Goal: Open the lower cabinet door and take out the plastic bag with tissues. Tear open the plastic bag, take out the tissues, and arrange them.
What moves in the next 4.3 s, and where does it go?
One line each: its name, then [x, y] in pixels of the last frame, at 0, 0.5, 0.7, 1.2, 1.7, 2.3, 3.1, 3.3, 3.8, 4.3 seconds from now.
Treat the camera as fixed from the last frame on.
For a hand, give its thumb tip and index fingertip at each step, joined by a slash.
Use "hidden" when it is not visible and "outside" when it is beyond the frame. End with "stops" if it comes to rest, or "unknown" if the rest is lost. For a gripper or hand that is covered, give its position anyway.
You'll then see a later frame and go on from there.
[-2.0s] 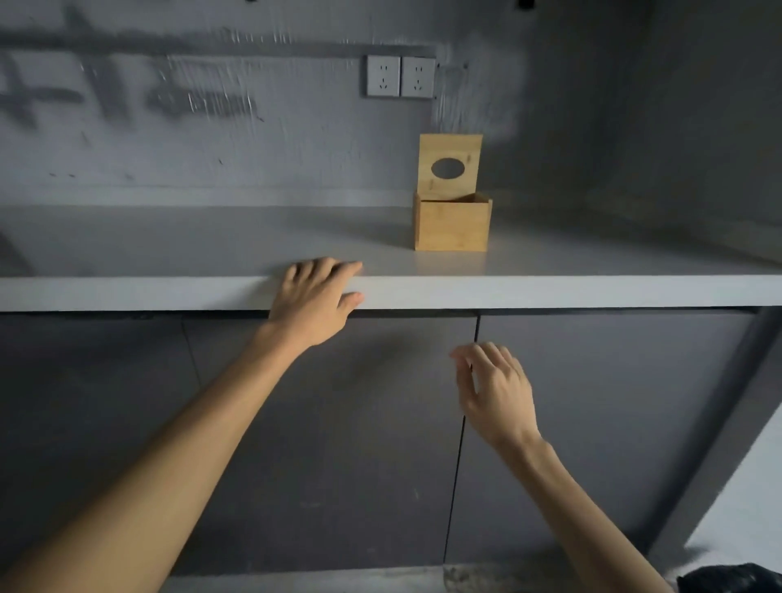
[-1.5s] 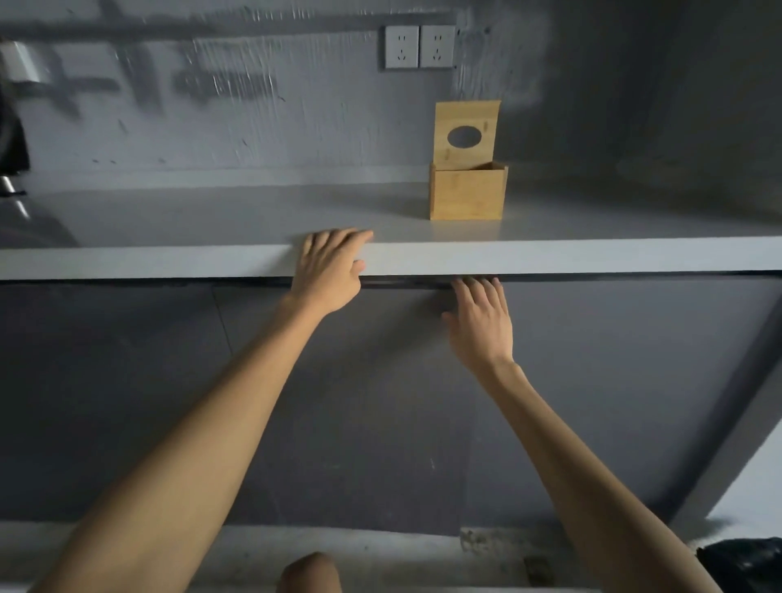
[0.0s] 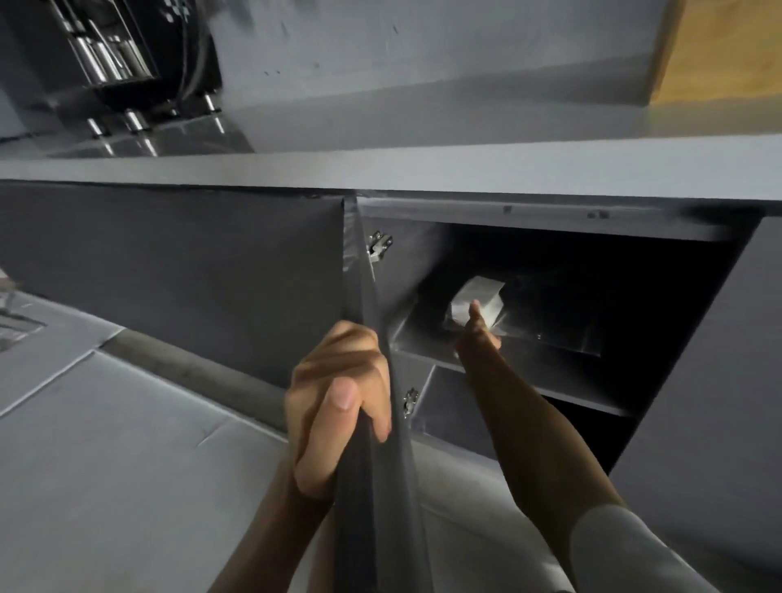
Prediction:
dark gray cabinet door: hidden hidden hidden [421, 445] [446, 457] [498, 362] [541, 343] [541, 343] hidden hidden
clear plastic bag: hidden hidden hidden [521, 332] [750, 395] hidden outside outside hidden hidden
stack of white tissues: hidden hidden hidden [474, 352] [662, 498] outside outside outside hidden hidden

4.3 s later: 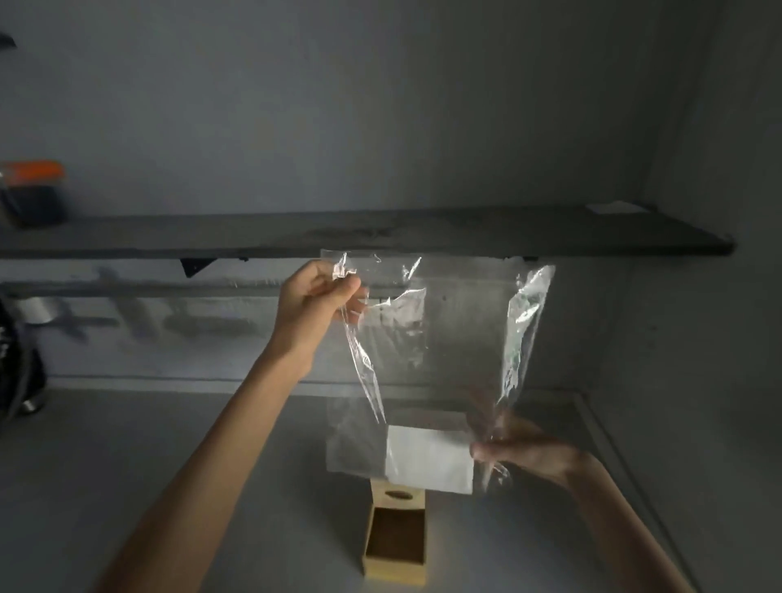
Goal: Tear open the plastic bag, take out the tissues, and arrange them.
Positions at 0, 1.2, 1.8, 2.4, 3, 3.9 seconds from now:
clear plastic bag: [430, 367] [352, 331] [368, 307] [348, 323] [343, 322] [293, 427]
stack of white tissues: [429, 455] [339, 394] [360, 366] [343, 375] [332, 390] [305, 461]
left hand: [355, 282]/[348, 281] [301, 241]/[306, 244] [355, 224]/[361, 222] [348, 254]/[358, 235] [335, 247]/[342, 231] [275, 360]/[288, 392]
right hand: [467, 452]/[447, 407] [446, 268]/[447, 249] [359, 233]/[371, 226] [353, 237]/[358, 235] [367, 218]/[383, 198] [273, 361]/[285, 381]

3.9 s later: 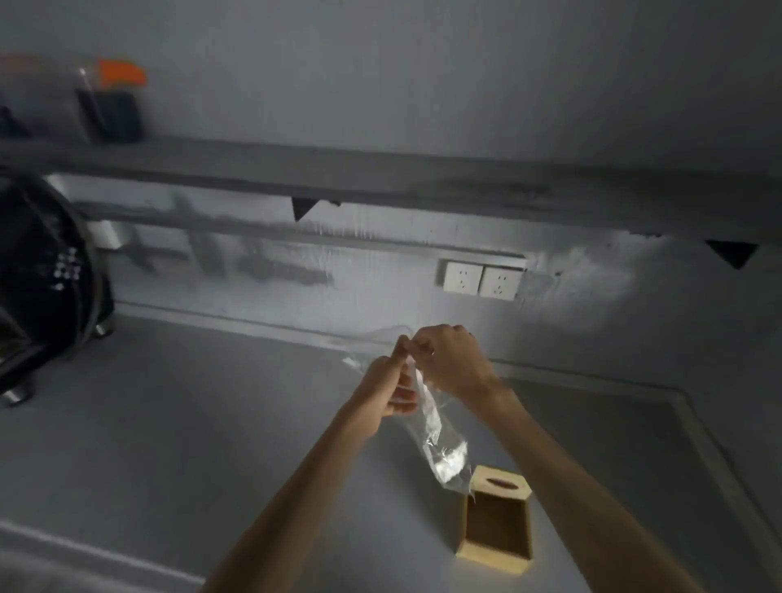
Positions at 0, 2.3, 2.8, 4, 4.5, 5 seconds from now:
clear plastic bag: [428, 416] [407, 452] [430, 469] [459, 447] stops
stack of white tissues: [446, 459] [388, 508] [392, 504] [413, 402] [407, 394] [411, 418]
left hand: [405, 335]/[415, 372] [350, 495]/[352, 509] [359, 504]/[359, 521] [350, 442]/[359, 413] [333, 366]/[357, 400] [361, 392]/[361, 401]
right hand: [409, 338]/[419, 361] [365, 484]/[393, 460] [385, 490]/[412, 478] [432, 392]/[398, 396] [423, 382]/[386, 384] [420, 401]/[404, 407]

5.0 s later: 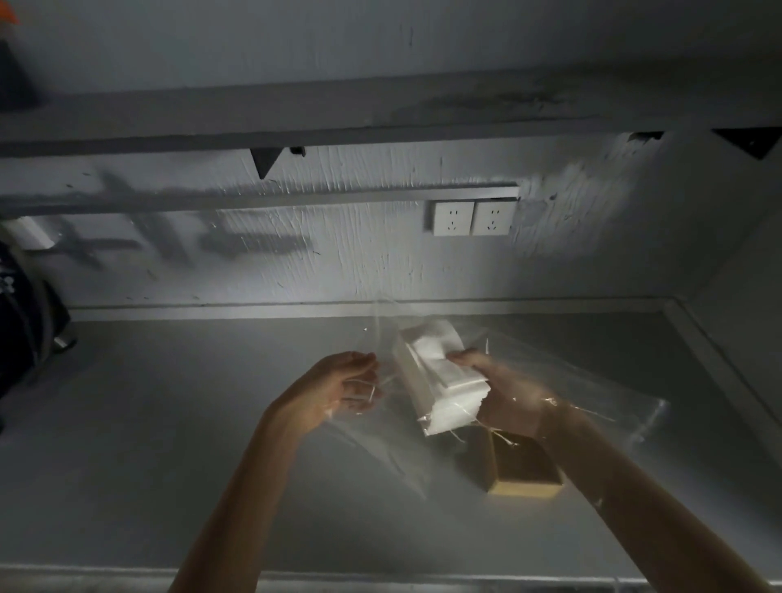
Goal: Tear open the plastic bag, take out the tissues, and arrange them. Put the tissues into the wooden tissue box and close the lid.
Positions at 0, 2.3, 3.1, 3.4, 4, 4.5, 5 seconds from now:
clear plastic bag: [483, 397] [379, 422] stops
stack of white tissues: [440, 379] [711, 431] [689, 497] [670, 522] [660, 520] [659, 504] [645, 478]
left hand: [378, 361]/[379, 369] [747, 461]/[647, 403] [683, 519]/[688, 464] [653, 540]/[662, 482] [634, 541]/[633, 485] [657, 519]/[615, 467] [631, 468]/[623, 474]
right hand: [448, 360]/[428, 368] [685, 455]/[680, 426] [698, 529]/[694, 478] [683, 555]/[673, 496] [668, 552]/[672, 495] [683, 520]/[674, 485] [665, 473]/[673, 490]

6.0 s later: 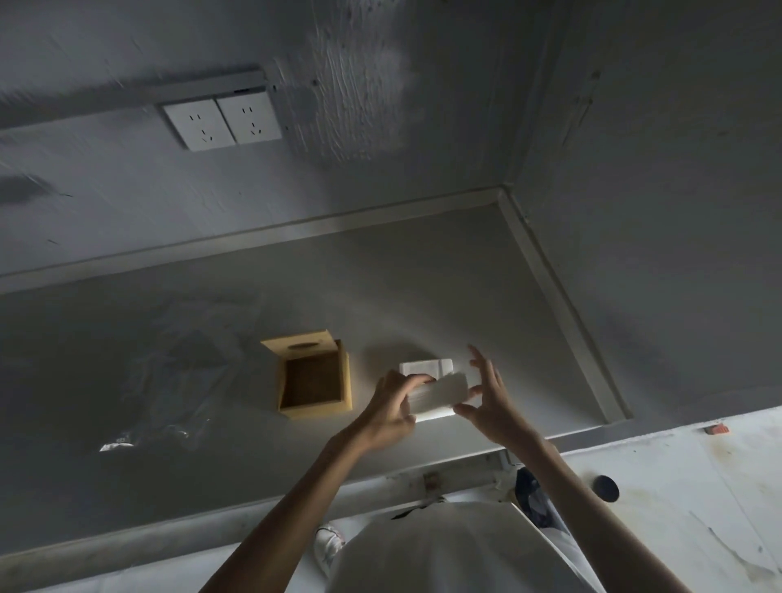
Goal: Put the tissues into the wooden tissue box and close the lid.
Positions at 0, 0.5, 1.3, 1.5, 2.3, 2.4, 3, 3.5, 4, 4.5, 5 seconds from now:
stack of white tissues: [437, 395] [430, 433] [435, 437] [434, 434] [368, 389] [336, 372] [313, 380] [322, 386] [322, 390] [308, 389] [312, 390]
left hand: [412, 416]/[431, 378] [398, 455]/[417, 422] [414, 450]/[416, 417] [413, 444]/[415, 420] [282, 363]/[281, 331] [277, 354]/[285, 326] [284, 338]/[294, 338] [282, 331]/[283, 339] [281, 328]/[276, 338] [272, 327]/[262, 331] [276, 331]/[283, 322]
right hand: [457, 410]/[466, 355] [450, 447]/[445, 417] [447, 455]/[450, 419] [451, 449]/[454, 412] [375, 393]/[370, 361] [343, 372]/[333, 343] [315, 369]/[293, 353] [317, 378]/[315, 370] [316, 388]/[311, 370] [290, 383]/[298, 378] [253, 405]/[283, 399]

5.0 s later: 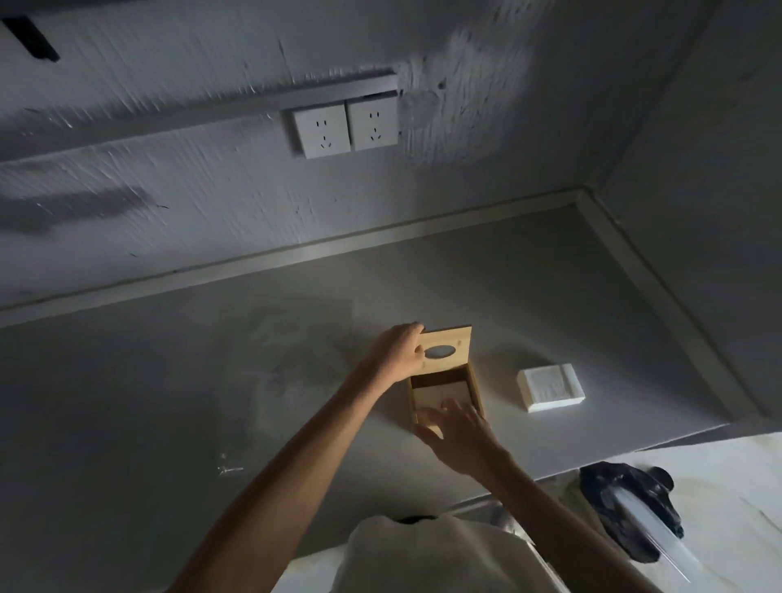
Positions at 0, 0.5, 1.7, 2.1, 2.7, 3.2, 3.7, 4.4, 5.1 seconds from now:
stack of white tissues: [551, 386] [551, 386] [578, 397] [585, 405] [587, 404] [580, 403] [576, 404] [456, 388] [445, 400]
left hand: [417, 344]/[419, 333] [526, 384]/[519, 384] [552, 417]/[551, 389] [561, 423]/[561, 397] [568, 417]/[560, 396] [562, 413]/[550, 392] [563, 411]/[545, 396] [420, 337]/[430, 340] [412, 339]/[429, 328]
right hand: [413, 422]/[422, 413] [594, 379]/[592, 377] [604, 413]/[587, 377] [608, 418]/[591, 390] [610, 411]/[598, 389] [597, 419]/[579, 383] [578, 395]/[562, 377] [461, 375]/[433, 358] [442, 383]/[427, 380]

